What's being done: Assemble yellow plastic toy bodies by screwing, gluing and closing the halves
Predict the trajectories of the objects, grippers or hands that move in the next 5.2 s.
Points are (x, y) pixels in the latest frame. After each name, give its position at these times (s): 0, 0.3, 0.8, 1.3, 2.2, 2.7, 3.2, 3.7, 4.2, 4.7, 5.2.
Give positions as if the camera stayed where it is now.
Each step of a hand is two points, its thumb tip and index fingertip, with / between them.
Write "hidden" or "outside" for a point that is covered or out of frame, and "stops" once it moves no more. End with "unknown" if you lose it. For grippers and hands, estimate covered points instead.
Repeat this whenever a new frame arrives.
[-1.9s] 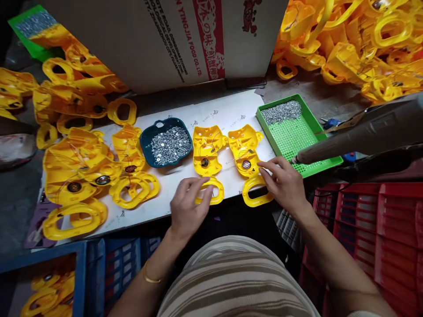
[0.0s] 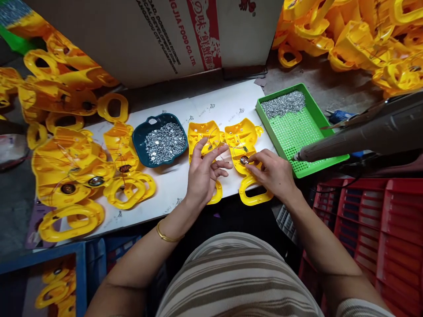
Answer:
yellow plastic toy half with handle: (246, 160) (245, 159) (244, 159) (244, 159) (244, 157) (243, 163) (242, 163) (242, 162) (242, 163) (239, 166) (237, 162)
small round speaker with wires: (244, 160) (242, 161) (240, 159) (245, 162) (241, 160) (239, 166) stops
left hand: (220, 149)/(211, 141) (228, 158)/(221, 148) (230, 162)/(237, 156) (246, 166)/(241, 166) (238, 164)/(236, 148) (235, 171)/(237, 151) (236, 170)/(236, 151) (236, 170)/(236, 151) (236, 171)/(235, 150) (230, 173)/(229, 162) (224, 165)/(239, 162)
right hand: (248, 164)/(249, 161) (236, 163)/(240, 158) (240, 161)/(237, 159) (243, 158)/(241, 152) (244, 162)/(243, 157) (242, 168)/(242, 165) (241, 169)/(241, 165) (243, 169)/(241, 167) (244, 168)/(243, 166) (246, 169)/(242, 162) (231, 182)/(228, 177)

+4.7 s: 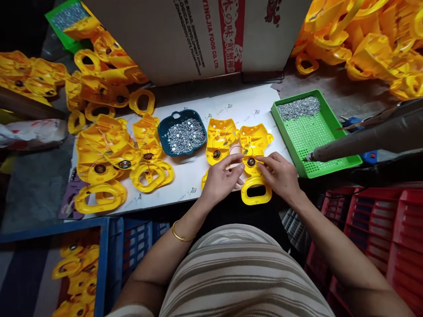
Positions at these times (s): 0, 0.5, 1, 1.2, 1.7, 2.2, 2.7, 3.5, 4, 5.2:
yellow plastic toy half with handle: (253, 160) (255, 154) (255, 154) (255, 154) (255, 154) (254, 159) (254, 158) (249, 157) (244, 152) (244, 152)
small round speaker with wires: (217, 154) (217, 154) (217, 154) (217, 154) (217, 154) (217, 154) (217, 154) (217, 154) (222, 163) (226, 168)
left hand: (245, 165)/(244, 156) (241, 157)/(253, 157) (250, 164)/(255, 151) (260, 170)/(264, 155) (255, 195)/(255, 182) (253, 204)/(253, 197) (254, 202)/(253, 196) (229, 184)/(227, 177) (226, 187)/(228, 186) (226, 161)/(222, 155)
right hand: (259, 164)/(256, 158) (246, 174)/(243, 170) (256, 169)/(251, 167) (252, 171)/(250, 167) (265, 167)/(263, 164) (263, 170)/(260, 168) (258, 171)/(257, 172) (263, 180)/(259, 164) (225, 166)/(230, 166) (226, 164)/(228, 159)

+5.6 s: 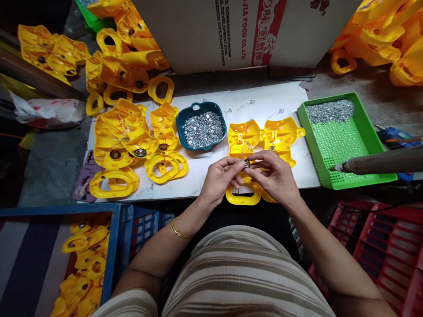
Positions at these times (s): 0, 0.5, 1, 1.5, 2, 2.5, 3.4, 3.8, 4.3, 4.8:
left hand: (249, 164)/(243, 165) (235, 151)/(229, 140) (231, 144)/(232, 145) (235, 163)/(233, 147) (234, 165)/(234, 145) (236, 165)/(233, 145) (232, 170)/(219, 148) (238, 169)/(232, 152) (243, 173)/(239, 154) (237, 186)/(232, 173)
right hand: (246, 170)/(247, 161) (252, 168)/(251, 161) (250, 168)/(250, 162) (242, 161)/(242, 158) (241, 163)/(240, 158) (243, 164)/(241, 160) (247, 164)/(242, 158) (237, 176)/(237, 170) (245, 170)/(242, 165) (248, 169)/(246, 169)

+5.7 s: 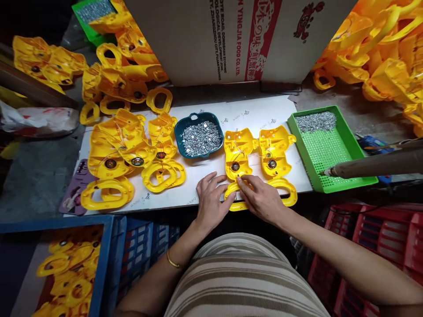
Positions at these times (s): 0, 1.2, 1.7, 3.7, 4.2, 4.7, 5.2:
yellow plastic toy half with handle: (238, 166) (249, 177) (250, 178) (242, 177) (246, 176) stops
grey electric screwdriver: (383, 164) (383, 164) (383, 164) (383, 164) outside outside outside
left hand: (233, 192)/(232, 188) (246, 163)/(249, 151) (251, 161)/(254, 156) (248, 157)/(247, 155) stops
right hand: (242, 191)/(237, 180) (252, 157)/(253, 159) (256, 159)/(254, 158) unknown

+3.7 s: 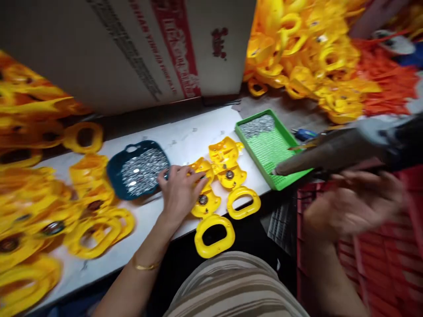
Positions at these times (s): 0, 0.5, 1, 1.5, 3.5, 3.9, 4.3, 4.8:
grey electric screwdriver: (344, 148) (388, 132) (369, 132) (359, 130) (211, 146) outside (384, 149) (379, 164)

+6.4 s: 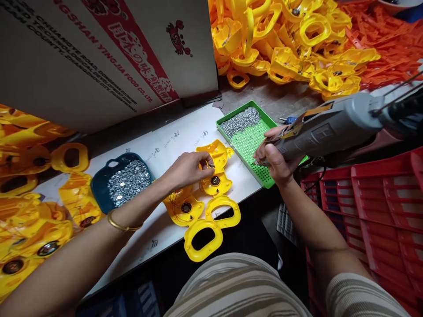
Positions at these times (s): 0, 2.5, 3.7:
grey electric screwdriver: (324, 130) hidden (255, 100)
left hand: (211, 170)/(211, 169) (223, 163)/(223, 158) (221, 163)/(223, 160)

